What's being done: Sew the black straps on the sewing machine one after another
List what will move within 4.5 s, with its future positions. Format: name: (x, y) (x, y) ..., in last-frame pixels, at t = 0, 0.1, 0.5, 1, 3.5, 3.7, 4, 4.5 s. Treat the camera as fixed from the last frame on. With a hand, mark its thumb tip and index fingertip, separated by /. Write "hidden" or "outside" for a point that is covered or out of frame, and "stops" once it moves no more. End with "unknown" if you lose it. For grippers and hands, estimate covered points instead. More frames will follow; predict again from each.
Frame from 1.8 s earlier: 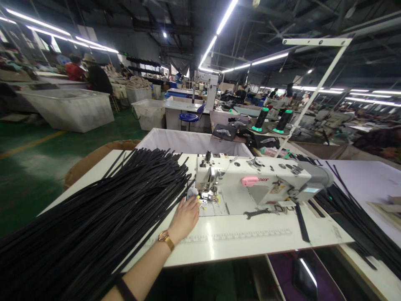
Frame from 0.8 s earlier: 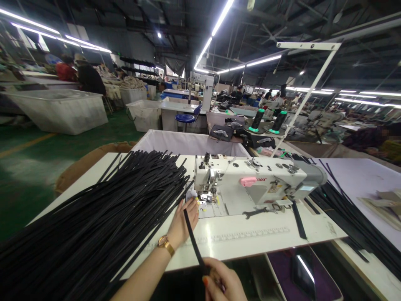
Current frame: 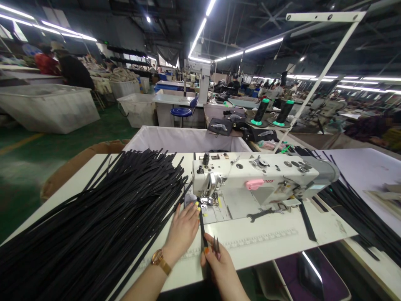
black strap: hidden hidden hidden hidden (192, 175) (188, 182) (185, 190) (183, 191)
small thread snips: (216, 247) (216, 246) (217, 250) (216, 249) hidden hidden (183, 204) (181, 201)
left hand: (197, 219)/(202, 211) (197, 219)/(202, 210) (197, 220)/(202, 212) (197, 219)/(202, 211) (188, 174)/(189, 176) (183, 181)/(181, 183) (178, 188)/(175, 191) (173, 190)/(178, 190)

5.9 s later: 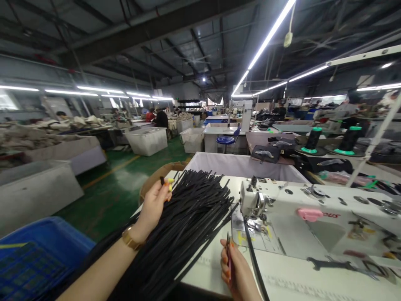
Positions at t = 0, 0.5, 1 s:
black strap: (164, 181) (47, 254) (45, 298)
small thread snips: (229, 252) (212, 262) (190, 277)
left hand: (168, 184)/(171, 180) outside outside

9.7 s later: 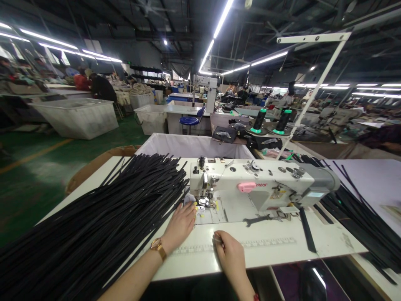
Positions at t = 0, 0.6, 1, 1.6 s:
left hand: (194, 218)/(199, 210) (191, 205)/(196, 204) (198, 193)/(201, 192) (188, 202)/(189, 203)

